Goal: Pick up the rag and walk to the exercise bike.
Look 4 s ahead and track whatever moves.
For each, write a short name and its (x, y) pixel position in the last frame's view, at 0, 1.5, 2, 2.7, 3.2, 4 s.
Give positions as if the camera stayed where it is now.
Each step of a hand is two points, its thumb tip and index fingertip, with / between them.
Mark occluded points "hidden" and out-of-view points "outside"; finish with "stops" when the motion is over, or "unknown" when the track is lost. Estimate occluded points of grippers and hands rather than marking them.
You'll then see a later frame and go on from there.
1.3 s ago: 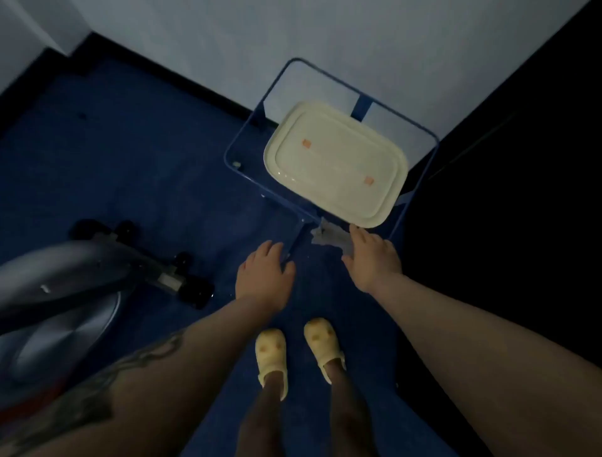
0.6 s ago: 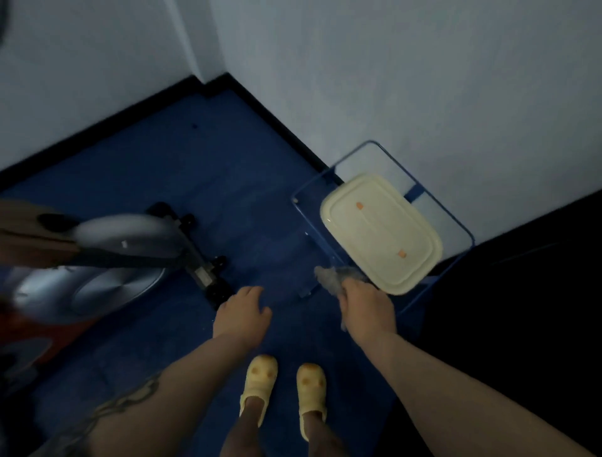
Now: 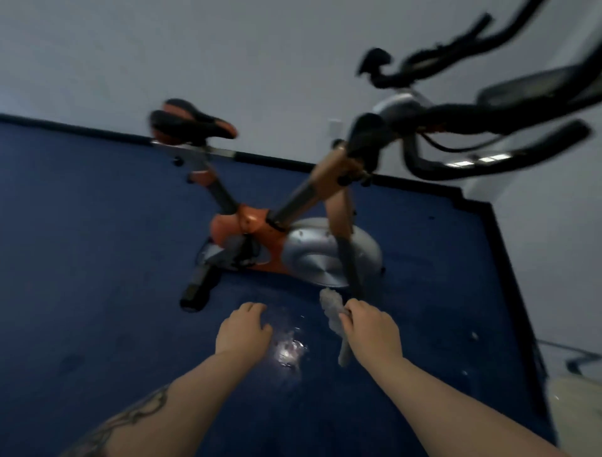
gray rag: (335, 316) (80, 143) (139, 105) (206, 80) (252, 89) (315, 97)
left hand: (267, 318)/(264, 299) (47, 150)/(52, 155) (122, 100)/(129, 104) (208, 73)/(214, 78) (261, 83)/(267, 90) (331, 98)/(333, 105)
right hand: (342, 309)/(348, 318) (87, 137)/(90, 140) (144, 102)/(144, 105) (212, 77)/(209, 81) (256, 87)/(253, 90) (317, 95)/(315, 98)

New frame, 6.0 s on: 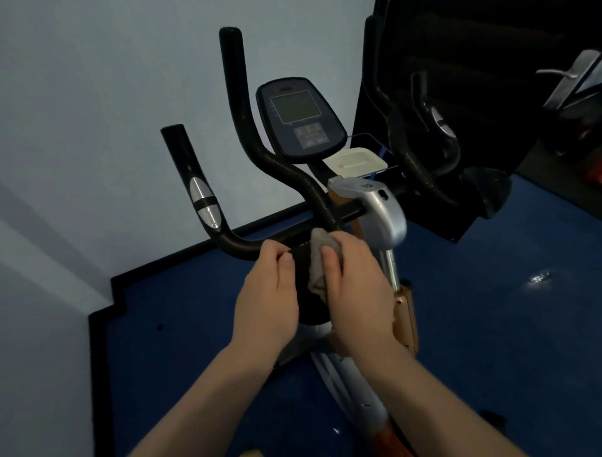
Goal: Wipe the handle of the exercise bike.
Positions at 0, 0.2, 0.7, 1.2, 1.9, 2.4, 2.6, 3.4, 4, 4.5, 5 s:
gray rag: (319, 259) (313, 257) (296, 243) (294, 247) (301, 296) (299, 275) (300, 253) (339, 237) (359, 274) (341, 233) (334, 171)
left hand: (289, 250)/(299, 262) (286, 250)/(298, 263) (285, 253)/(296, 269) (270, 260)/(301, 251) (266, 262)/(302, 253) (267, 245)/(297, 258) (271, 245)/(302, 260) (289, 235)/(306, 244) (293, 241)/(315, 239) (298, 244)/(314, 239) (289, 182)/(303, 173)
right hand: (325, 245)/(324, 239) (311, 228)/(321, 233) (299, 218)/(312, 225) (303, 252)/(300, 239) (305, 307)/(300, 291) (302, 286)/(299, 278) (300, 260)/(294, 253) (336, 241)/(331, 247) (375, 267)/(351, 268) (354, 228)/(341, 245) (326, 160)/(328, 158)

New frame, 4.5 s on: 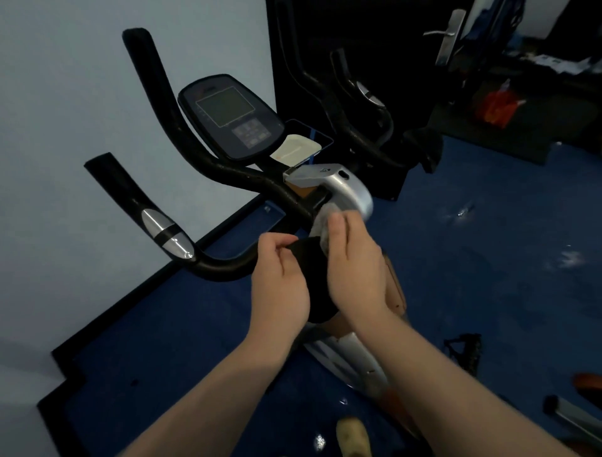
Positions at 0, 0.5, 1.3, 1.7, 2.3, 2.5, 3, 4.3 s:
gray rag: (325, 224) (298, 165) (323, 220) (329, 226) (300, 186) (299, 196) (287, 195) (192, 134)
left hand: (284, 247)/(300, 238) (256, 187)/(269, 174) (271, 198)/(273, 175) (276, 200)/(273, 172) (269, 201)/(261, 170) (265, 201)/(253, 168) (252, 205)/(230, 162) (142, 143)/(151, 104)
right hand: (337, 216)/(327, 236) (288, 155)/(288, 152) (316, 227)/(307, 223) (320, 233)/(314, 225) (290, 194)/(290, 191) (288, 204)/(287, 202) (278, 203)/(278, 198) (178, 145)/(174, 138)

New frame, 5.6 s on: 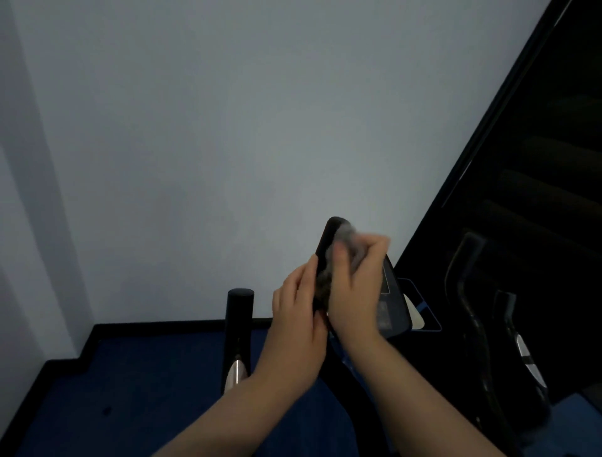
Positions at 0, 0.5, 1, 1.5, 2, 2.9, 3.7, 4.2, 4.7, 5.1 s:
gray rag: (346, 247) (319, 285) (293, 321) (373, 434) outside (425, 451) outside outside (322, 438) outside
left hand: (322, 305)/(320, 254) (332, 350)/(324, 301) (306, 395)/(319, 374) outside/(343, 444) outside outside (267, 441)/(258, 454) (264, 441)/(254, 455) (274, 435)/(266, 449) (274, 433)/(269, 446)
right hand: (332, 247)/(337, 249) (305, 291)/(303, 292) (290, 316)/(288, 317) (364, 447)/(351, 447) outside (415, 451)/(404, 435) outside/(302, 439) (321, 446)/(323, 436) (304, 453)/(314, 424) outside/(298, 455)

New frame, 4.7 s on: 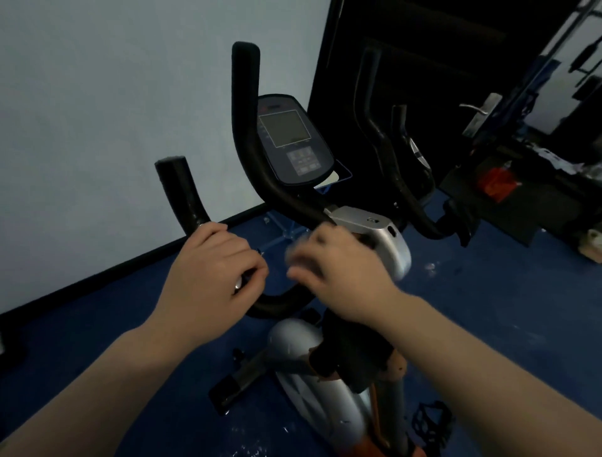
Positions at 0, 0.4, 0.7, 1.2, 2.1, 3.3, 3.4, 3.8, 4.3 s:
gray rag: (298, 253) (303, 289) (294, 307) (262, 328) (177, 234) (179, 188) (168, 239) (225, 298) (315, 282)
left hand: (261, 264)/(258, 278) (260, 264)/(260, 275) (258, 263)/(256, 275) (232, 238)/(232, 240) (170, 164)/(193, 145) (155, 161)/(180, 138) (163, 169)/(184, 143) (220, 199)/(235, 188) (260, 265)/(270, 259)
right hand: (289, 267)/(288, 248) (295, 288)/(283, 276) (267, 293)/(268, 303) (234, 286)/(252, 300) (196, 180)/(188, 201) (190, 149)/(188, 161) (172, 180)/(186, 180) (207, 266)/(233, 266) (309, 287)/(296, 275)

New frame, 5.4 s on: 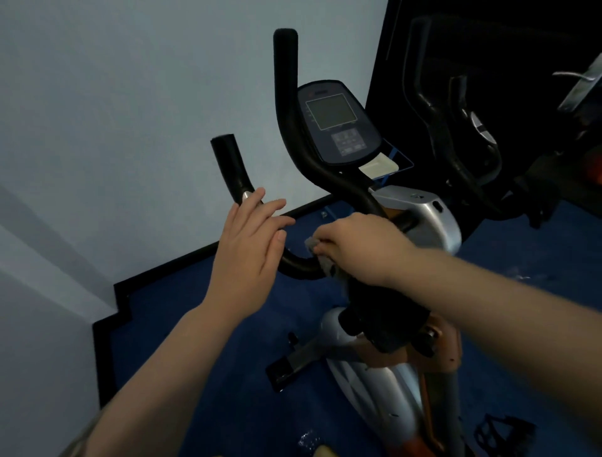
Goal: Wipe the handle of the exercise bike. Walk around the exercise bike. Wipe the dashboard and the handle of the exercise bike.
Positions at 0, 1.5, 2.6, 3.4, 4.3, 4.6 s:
gray rag: (325, 258) hidden hidden outside outside outside

